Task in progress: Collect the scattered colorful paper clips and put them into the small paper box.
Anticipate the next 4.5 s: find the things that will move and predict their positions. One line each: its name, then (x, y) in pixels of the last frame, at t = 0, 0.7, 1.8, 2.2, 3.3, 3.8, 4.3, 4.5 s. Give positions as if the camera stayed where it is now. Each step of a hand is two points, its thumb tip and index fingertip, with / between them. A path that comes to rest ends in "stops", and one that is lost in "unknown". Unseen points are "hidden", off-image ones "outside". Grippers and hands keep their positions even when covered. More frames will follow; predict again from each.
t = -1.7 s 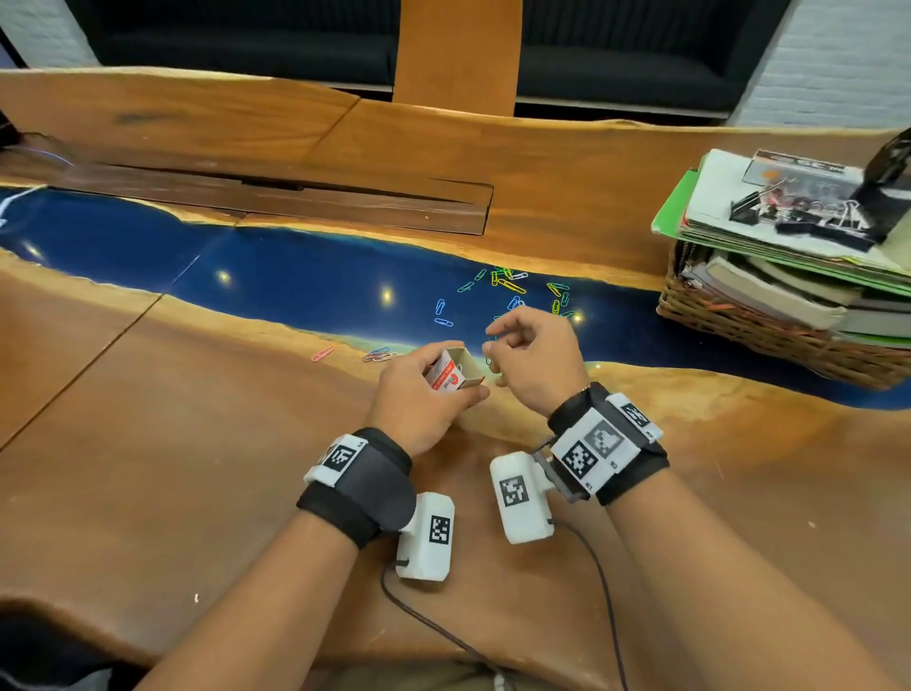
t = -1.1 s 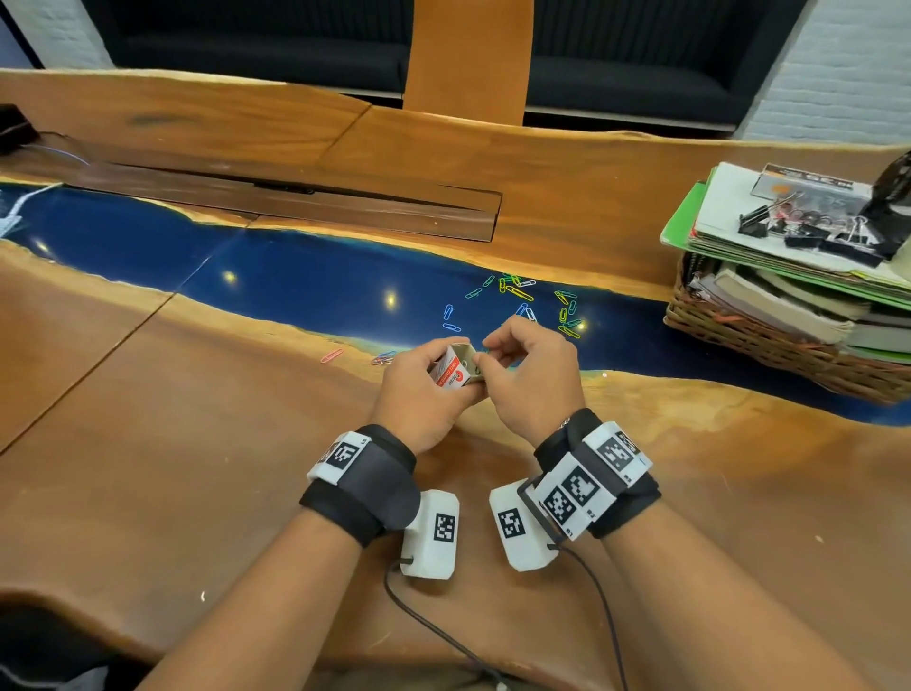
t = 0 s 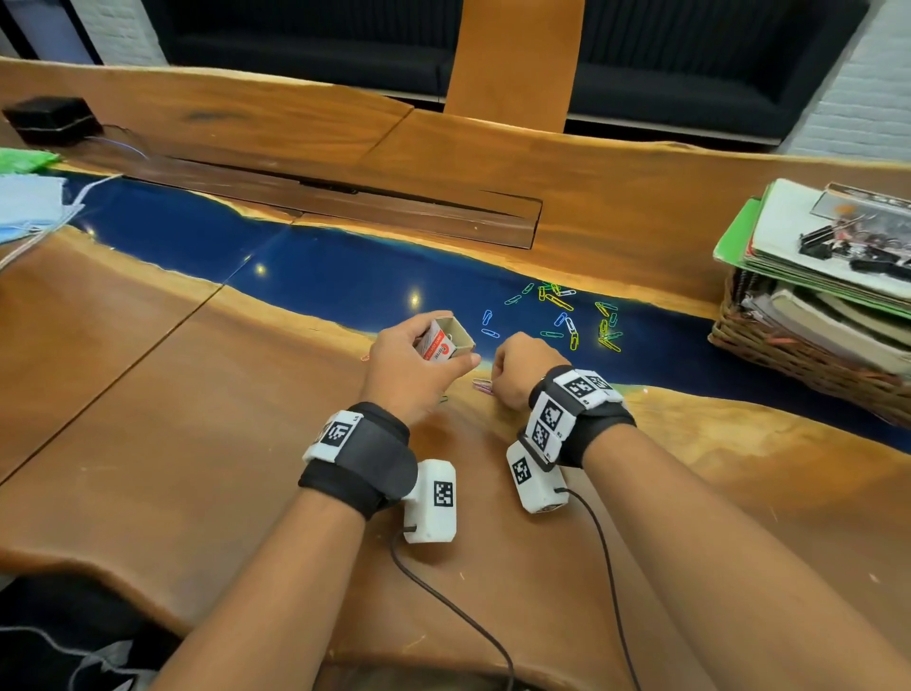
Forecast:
small red and white paper box: (444, 339) (566, 406) (559, 417) (493, 360) (474, 368) (411, 337) (407, 334) (438, 348)
pink paper clip: (483, 386) hidden hidden (527, 401) hidden hidden hidden hidden
left hand: (477, 352)/(453, 317) (602, 437)/(587, 389) (597, 448)/(592, 401) (527, 382)/(512, 345) (509, 384)/(494, 347) (449, 352)/(428, 319) (442, 348)/(419, 316) (473, 367)/(452, 332)
right hand: (493, 382)/(499, 376) (621, 394)/(615, 389) (588, 410)/(587, 414) (563, 382)/(556, 381) (498, 336)/(504, 341) (465, 317)/(463, 328) (443, 400)/(443, 402) (485, 402)/(475, 401)

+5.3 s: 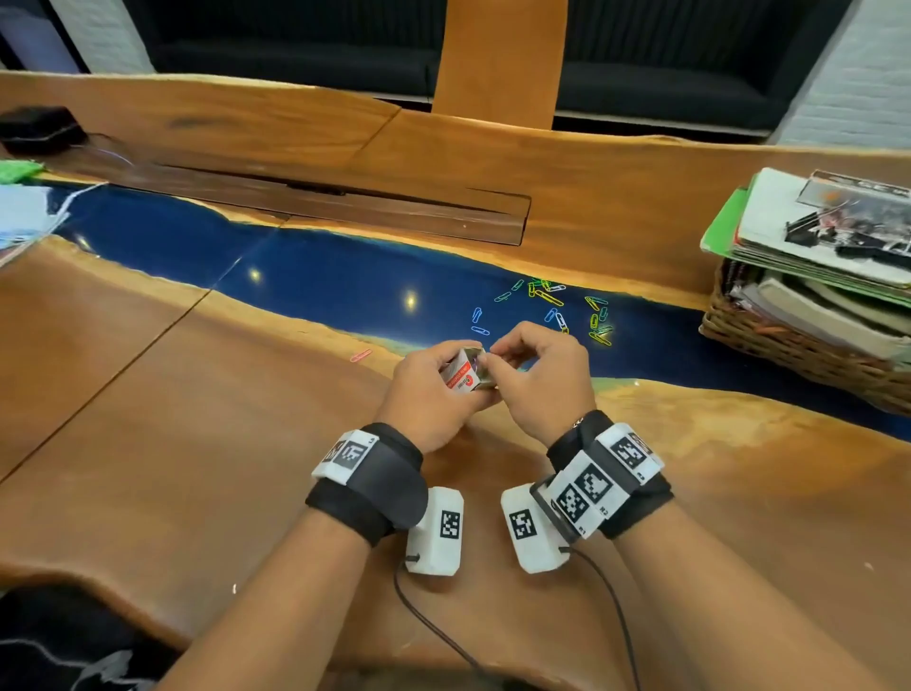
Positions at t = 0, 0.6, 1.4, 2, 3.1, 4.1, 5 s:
small red and white paper box: (465, 370) (367, 338) (519, 398) (543, 421) (546, 417) (505, 387) (528, 413)
red paper clip: (413, 363) (413, 363) (550, 395) (591, 363) hidden hidden hidden
left hand: (506, 388)/(488, 353) (401, 348)/(377, 332) (549, 428)/(534, 401) (590, 454)/(564, 403) (585, 451)/(573, 405) (540, 412)/(520, 378) (563, 439)/(545, 401)
right hand: (486, 353)/(491, 358) (417, 355)/(412, 348) (564, 401)/(564, 412) (608, 373)/(609, 369) (564, 413)/(578, 415) (568, 417)/(557, 411) (593, 432)/(584, 433)

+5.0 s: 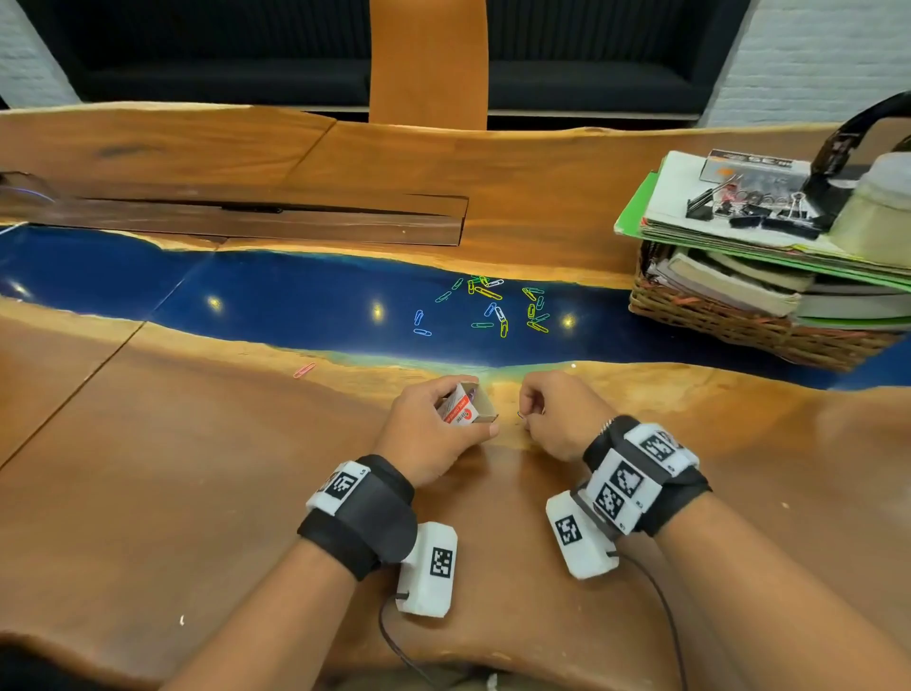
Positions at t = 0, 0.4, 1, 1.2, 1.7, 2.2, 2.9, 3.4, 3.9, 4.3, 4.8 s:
small red and white paper box: (467, 405) (496, 415) (454, 386) (374, 349) (272, 347) (320, 349) (492, 414) (454, 378) (390, 346) (393, 351) (441, 374)
orange-pink paper clip: (303, 372) (303, 372) (303, 372) (303, 372) hidden hidden (514, 382) hidden hidden hidden hidden
blue paper clip: (423, 332) (423, 332) (423, 332) (423, 332) (423, 332) (423, 332) (423, 332) (423, 332) (443, 343) (462, 354) (490, 370)
left hand: (500, 426)/(483, 391) (532, 445)/(518, 401) (488, 406)/(471, 369) (406, 362)/(387, 330) (306, 352)/(283, 330) (353, 355)/(333, 337) (528, 439)/(515, 401) (491, 395)/(478, 358) (421, 355)/(399, 322) (425, 359)/(402, 328) (476, 387)/(457, 353)
right hand: (533, 416)/(524, 417) (521, 393)/(526, 387) (482, 363)/(476, 370) (432, 335)/(430, 345) (312, 361)/(323, 367) (384, 390)/(394, 390) (515, 386)/(512, 378) (469, 354)/(467, 362) (425, 331)/(419, 314) (432, 344)/(437, 347) (494, 357)/(494, 354)

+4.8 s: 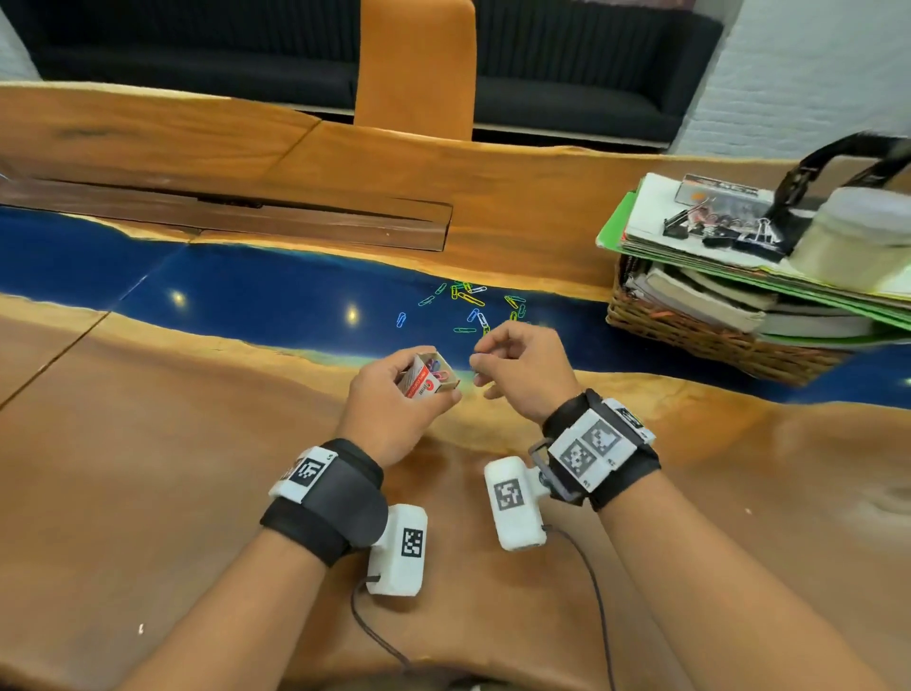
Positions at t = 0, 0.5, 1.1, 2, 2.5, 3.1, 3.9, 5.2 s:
small red and white paper box: (426, 376) (425, 374) (391, 345) (402, 361) (471, 396) (465, 398) (453, 372) (472, 388)
blue paper clip: (401, 319) (401, 319) (401, 319) (458, 342) (504, 361) (485, 386) hidden hidden
yellow paper clip: (486, 334) (486, 334) (486, 334) (486, 334) (486, 334) (486, 334) (486, 334) (499, 376)
left hand: (461, 390)/(442, 355) (461, 388)/(442, 354) (422, 356)/(406, 327) (434, 371)/(416, 345) (510, 418)/(489, 375) (496, 420)/(481, 377) (485, 392)/(468, 353) (504, 409)/(489, 370)
right hand: (479, 361)/(479, 358) (447, 355)/(454, 354) (407, 319)/(412, 330) (441, 365)/(446, 361) (517, 370)/(495, 340) (496, 378)/(500, 380) (489, 342)/(489, 358) (508, 362)/(500, 363)

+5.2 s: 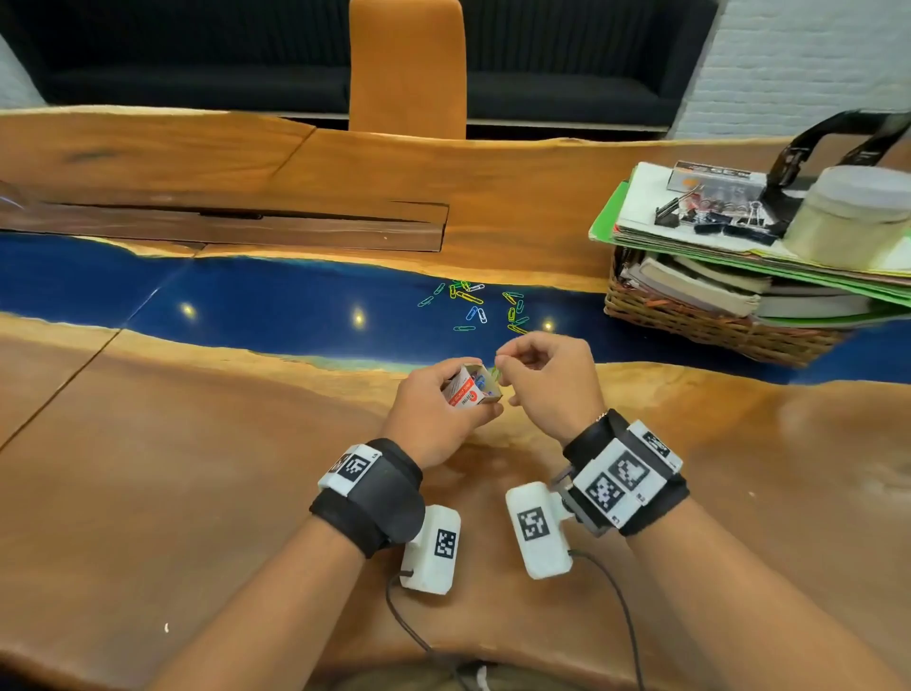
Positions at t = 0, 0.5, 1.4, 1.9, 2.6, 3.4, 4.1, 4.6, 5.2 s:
small red and white paper box: (471, 386) (476, 390) (451, 364) (455, 374) (445, 362) (444, 371) (444, 360) (465, 377) (456, 375)
yellow paper clip: (517, 329) (517, 329) (511, 328) (501, 339) hidden hidden hidden hidden hidden
left hand: (502, 404)/(487, 367) (508, 407)/(492, 372) (482, 378)/(465, 347) (487, 387)/(468, 352) (478, 377)/(458, 343) (482, 382)/(471, 350) (474, 371)/(455, 341) (497, 393)/(481, 362) (493, 385)/(482, 353)
right hand: (504, 359)/(497, 360) (506, 370)/(504, 374) (510, 331)/(520, 332) (516, 363)/(511, 358) (497, 344)/(511, 347) (453, 353)/(456, 361) (524, 330)/(522, 330) (511, 372)/(496, 364) (472, 343)/(470, 344)

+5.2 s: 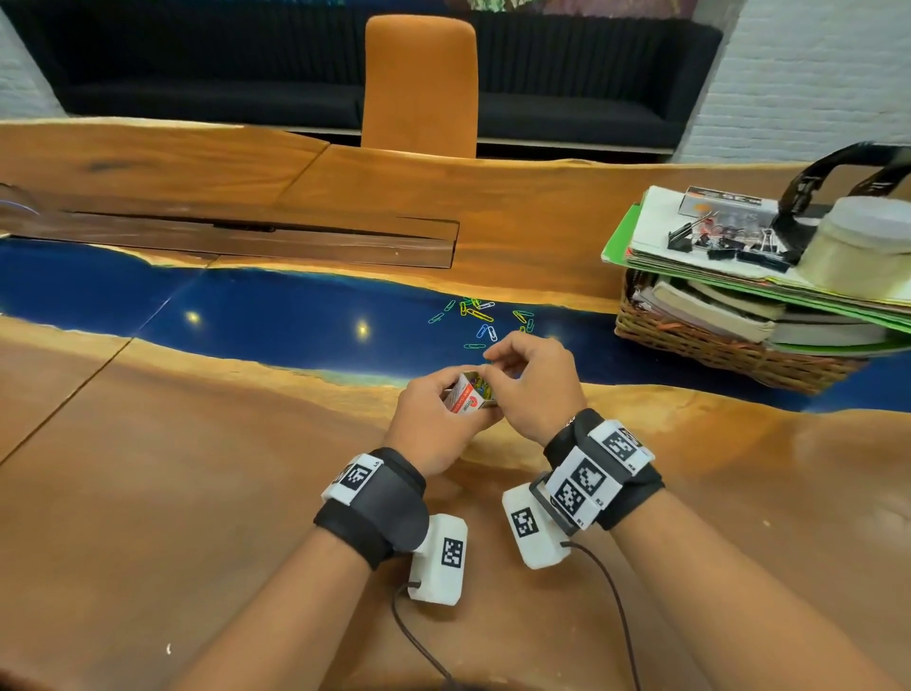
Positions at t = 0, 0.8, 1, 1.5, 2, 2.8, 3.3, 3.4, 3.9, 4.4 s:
small red and white paper box: (468, 395) (443, 371) (443, 371) (488, 410) (508, 421) (452, 364) (455, 370) (460, 371) (501, 414) (510, 416)
green paper clip: (474, 346) (498, 370) (504, 376) (519, 391) (534, 398) hidden hidden hidden hidden hidden
white paper clip: (492, 333) (492, 333) (492, 333) (492, 333) (492, 333) (492, 333) (498, 364) hidden hidden hidden
left hand: (506, 406)/(495, 373) (474, 382)/(459, 356) (474, 382)/(456, 352) (521, 430)/(507, 402) (544, 440)/(530, 413) (483, 376)/(465, 343) (488, 381)/(470, 351) (493, 386)/(476, 354) (534, 434)/(519, 400) (547, 440)/(532, 402)
right hand: (485, 363)/(483, 364) (473, 341)/(470, 340) (482, 349)/(489, 345) (528, 397)/(510, 388) (530, 401)/(539, 398) (497, 351)/(491, 345) (504, 362)/(504, 366) (512, 369)/(508, 371) (542, 404)/(534, 389) (538, 400)/(542, 398)

